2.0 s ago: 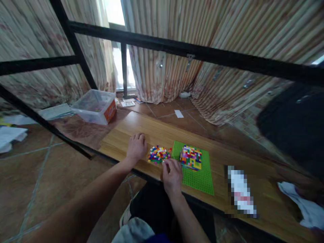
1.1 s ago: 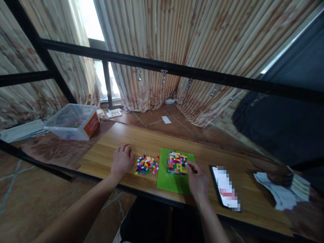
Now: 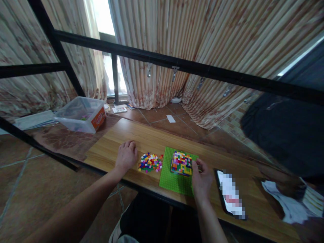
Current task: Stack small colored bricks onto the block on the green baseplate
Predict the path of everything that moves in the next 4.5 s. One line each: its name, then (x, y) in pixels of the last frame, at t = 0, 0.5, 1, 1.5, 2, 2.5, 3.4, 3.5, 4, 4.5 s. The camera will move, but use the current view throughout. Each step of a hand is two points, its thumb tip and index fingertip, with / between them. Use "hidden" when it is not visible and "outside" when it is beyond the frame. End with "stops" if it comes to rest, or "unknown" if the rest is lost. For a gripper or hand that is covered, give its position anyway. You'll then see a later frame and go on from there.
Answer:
right hand: (194, 161)/(195, 160) (192, 160)/(191, 159) (191, 161)/(190, 159) (180, 169)/(178, 166) (157, 172)/(156, 172) (156, 173)/(154, 172) stops

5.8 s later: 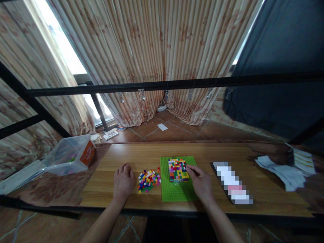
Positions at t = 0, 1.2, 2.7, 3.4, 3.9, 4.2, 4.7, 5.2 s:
small teal brick: hidden hidden hidden (143, 191) (157, 191) (184, 180) (190, 172) (188, 171)
right hand: (187, 168)/(185, 167) (185, 162)/(185, 161) (159, 184)/(158, 181) (144, 193)/(140, 194) (157, 193)/(156, 193) (185, 183)/(184, 179) (189, 171)/(190, 172) (187, 170)/(190, 172)

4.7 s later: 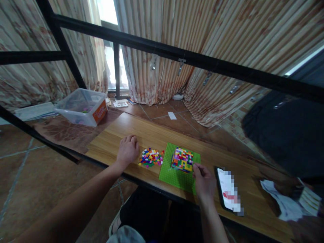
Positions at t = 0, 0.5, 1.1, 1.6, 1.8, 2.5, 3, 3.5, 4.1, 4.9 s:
right hand: (194, 164)/(193, 165) (193, 162)/(192, 166) (190, 161)/(191, 163) (190, 161)/(192, 163) (190, 161)/(191, 164) (191, 155)/(190, 159) (193, 156)/(190, 161) (167, 151)/(162, 151) (162, 148)/(160, 149) (160, 167)/(157, 169)

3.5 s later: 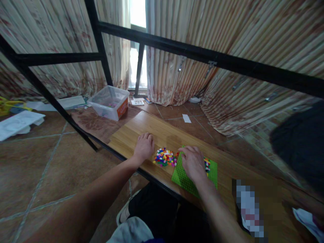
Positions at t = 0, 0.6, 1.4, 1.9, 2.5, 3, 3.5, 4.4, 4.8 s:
small orange-red brick: hidden hidden hidden (169, 164) (174, 168) (206, 178) (207, 168) stops
right hand: (183, 153)/(178, 152) (178, 149)/(176, 150) (175, 168)/(171, 169) (171, 167)/(167, 168) (175, 170)/(174, 171) (210, 180)/(209, 177) (208, 171)/(206, 166) (209, 171)/(209, 166) (207, 166)/(211, 163)

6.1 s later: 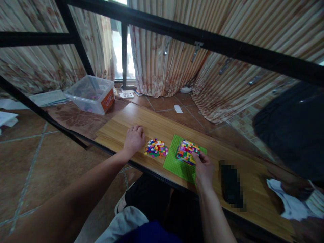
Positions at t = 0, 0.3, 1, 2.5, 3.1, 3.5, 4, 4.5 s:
small red brick: hidden hidden (161, 157) (195, 156) (195, 155) (203, 154) (197, 153) (196, 152)
right hand: (194, 152)/(196, 150) (199, 154)/(198, 153) (161, 159)/(160, 158) (198, 156)/(195, 155) (195, 154)/(194, 155) (203, 154)/(201, 153) (197, 153)/(198, 151) (197, 153)/(196, 151)

